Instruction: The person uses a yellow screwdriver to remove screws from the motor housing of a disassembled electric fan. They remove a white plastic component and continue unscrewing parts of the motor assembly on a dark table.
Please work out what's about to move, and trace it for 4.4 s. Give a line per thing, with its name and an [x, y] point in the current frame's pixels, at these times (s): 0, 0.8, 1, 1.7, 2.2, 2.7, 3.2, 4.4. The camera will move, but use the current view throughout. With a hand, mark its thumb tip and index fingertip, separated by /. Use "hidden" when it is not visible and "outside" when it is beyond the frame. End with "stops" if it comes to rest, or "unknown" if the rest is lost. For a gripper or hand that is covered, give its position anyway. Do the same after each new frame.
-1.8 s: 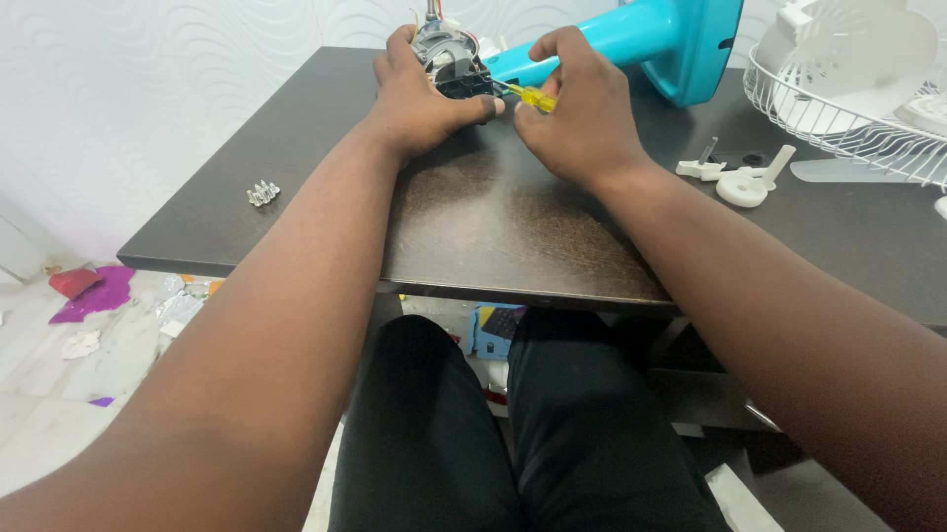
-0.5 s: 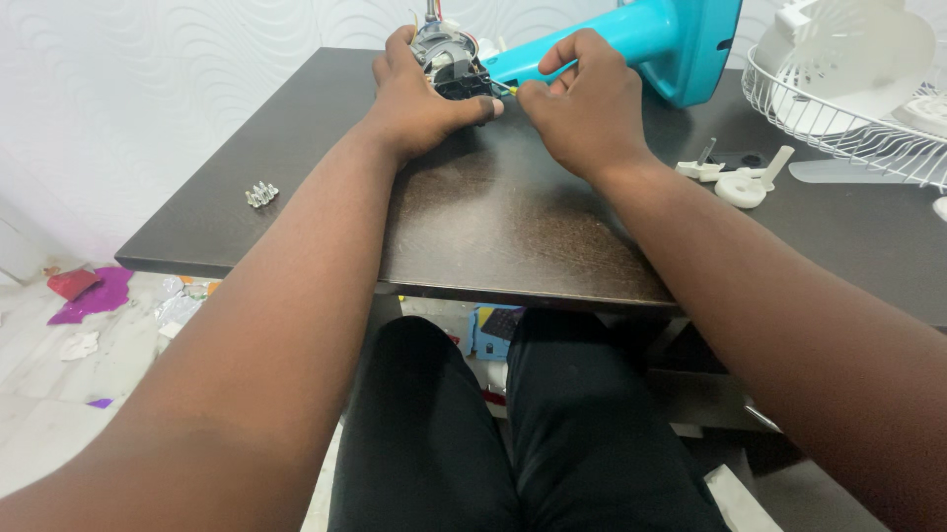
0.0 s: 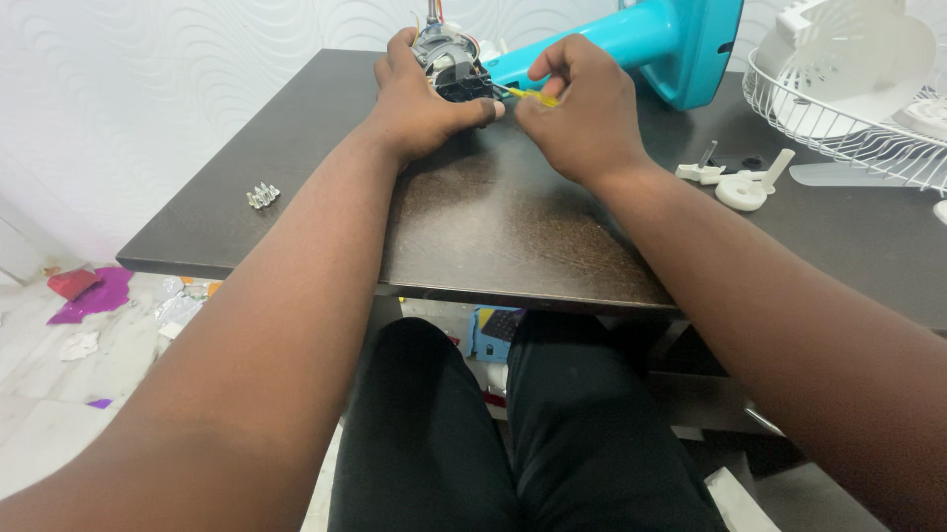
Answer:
right hand: [528, 100]/[543, 75] [524, 84]/[543, 67] [529, 106]/[539, 47] [530, 93]/[554, 67] [527, 80]/[550, 59] [525, 86]/[547, 59] [529, 95]/[549, 64] [531, 109]/[535, 82]

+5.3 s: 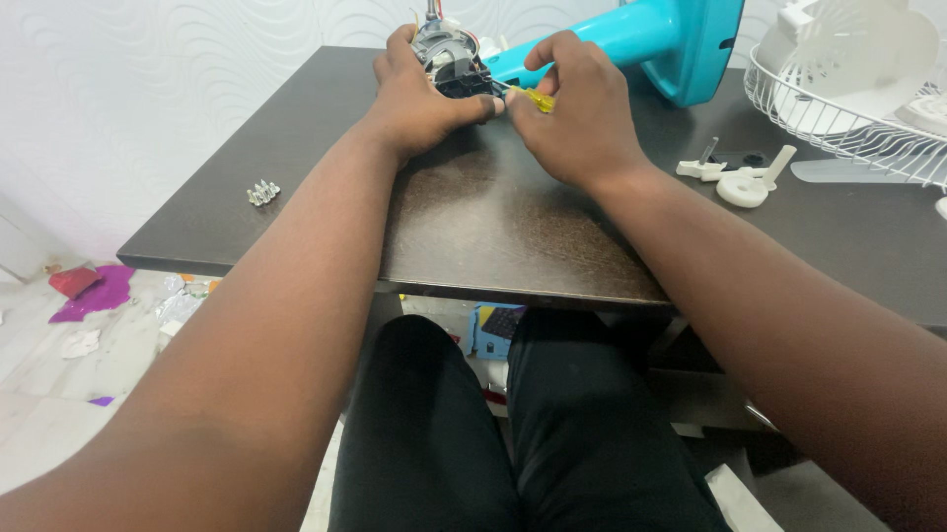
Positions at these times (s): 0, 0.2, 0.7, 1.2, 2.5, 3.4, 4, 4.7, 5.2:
yellow screwdriver: [537, 99] [521, 91] [520, 95] [515, 94] [539, 69] [511, 52] [526, 90] [537, 84] [546, 112]
right hand: [516, 95]/[537, 65] [525, 91]/[542, 77] [532, 91]/[541, 75] [527, 95]/[539, 73] [516, 86]/[518, 98] [498, 74]/[501, 84] [497, 79]/[509, 89] [520, 56]/[505, 85] [530, 85]/[515, 98]

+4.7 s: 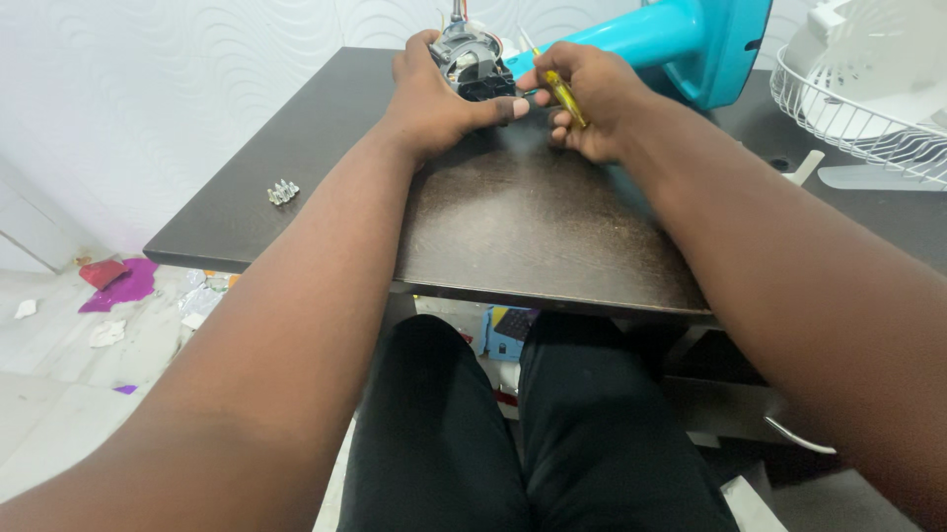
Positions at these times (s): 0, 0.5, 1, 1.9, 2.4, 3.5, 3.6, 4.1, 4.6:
yellow screwdriver: [558, 86] [567, 114] [566, 104] [566, 109] [566, 111] [563, 112] [563, 113] [563, 125] [570, 121]
right hand: [541, 58]/[525, 87] [551, 87]/[535, 99] [544, 81]/[535, 97] [541, 85]/[547, 94] [541, 87]/[548, 94] [537, 80]/[540, 103] [545, 82]/[533, 93] [530, 111]/[527, 90] [519, 79]/[522, 79]

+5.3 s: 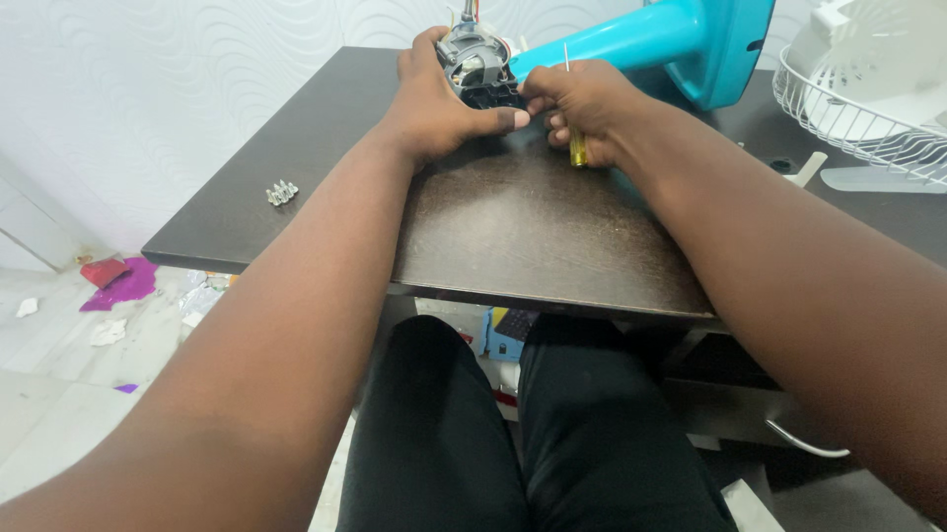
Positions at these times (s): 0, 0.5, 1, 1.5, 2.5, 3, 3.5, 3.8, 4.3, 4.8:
yellow screwdriver: [574, 126] [578, 120] [576, 118] [577, 116] [568, 117] [560, 120] [556, 122] [556, 123] [555, 123] [560, 110]
fan motor with black gearbox: [476, 68] [470, 64] [472, 65] [476, 72] [476, 78] [471, 86] [471, 85] [471, 86] [469, 87] [472, 78]
small metal screw: hidden hidden hidden hidden hidden hidden [256, 166] [273, 185] [273, 187] hidden
left hand: [515, 126]/[436, 26] [516, 120]/[418, 27] [515, 118]/[422, 22] [517, 95]/[433, 1] [440, 95]/[439, 92] [350, 171]/[358, 174] [252, 157]/[248, 154] [251, 175]/[260, 179] [253, 180]/[258, 183] [440, 96]/[422, 93]
right hand: [523, 87]/[530, 92] [532, 79]/[537, 81] [526, 80]/[530, 69] [519, 71]/[529, 60] [517, 67]/[523, 67] [510, 66]/[514, 75] [505, 73]/[506, 85] [506, 74]/[507, 85] [505, 75]/[506, 87] [568, 36]/[532, 74]

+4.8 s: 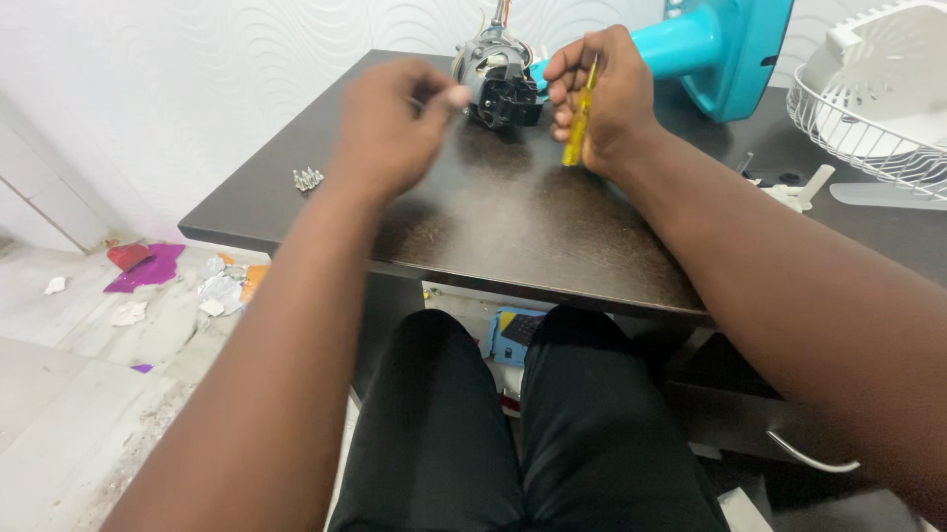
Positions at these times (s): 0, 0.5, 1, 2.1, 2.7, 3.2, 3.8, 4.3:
yellow screwdriver: [582, 111] [543, 101] [473, 118] [480, 141] stops
left hand: [466, 91]/[448, 87] [540, 125]/[519, 134] [483, 122]/[456, 152] [495, 150]/[459, 162] [501, 146]/[463, 160] [497, 145]/[455, 164] [490, 145]/[457, 154] [486, 152]/[451, 147]
right hand: [594, 39]/[557, 74] [562, 21]/[519, 71] [499, 108]/[530, 73] [507, 92]/[529, 87] [526, 73]/[518, 115] [527, 81]/[518, 120] [523, 81]/[509, 119] [528, 74]/[514, 121]

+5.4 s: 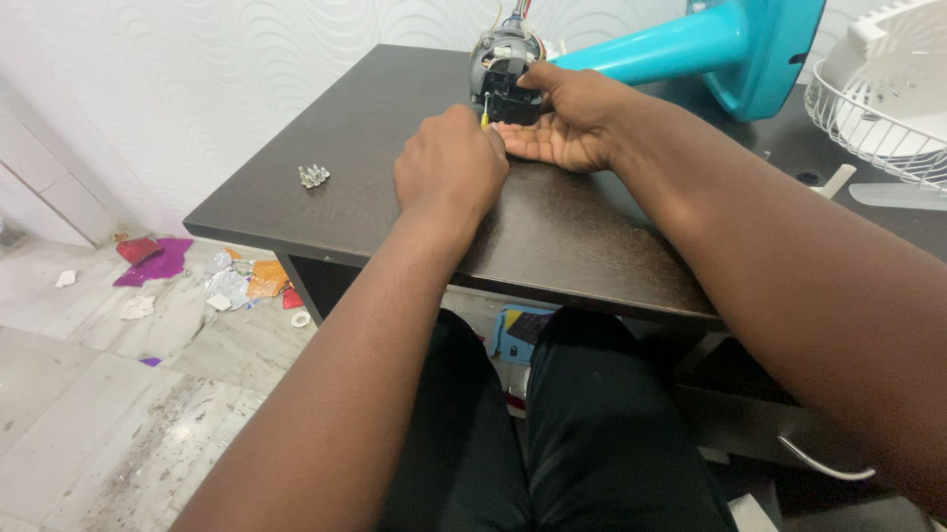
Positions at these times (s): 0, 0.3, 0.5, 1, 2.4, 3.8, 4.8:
left hand: [489, 132]/[470, 143] [489, 118]/[471, 144] [506, 121]/[469, 141] [492, 125]/[470, 144] [500, 138]/[462, 132] [497, 134]/[464, 138] [487, 118]/[467, 132]
right hand: [527, 76]/[513, 111] [530, 76]/[521, 112] [527, 74]/[510, 107] [534, 74]/[523, 110] [505, 91]/[542, 107] [492, 103]/[553, 75] [496, 119]/[552, 91]

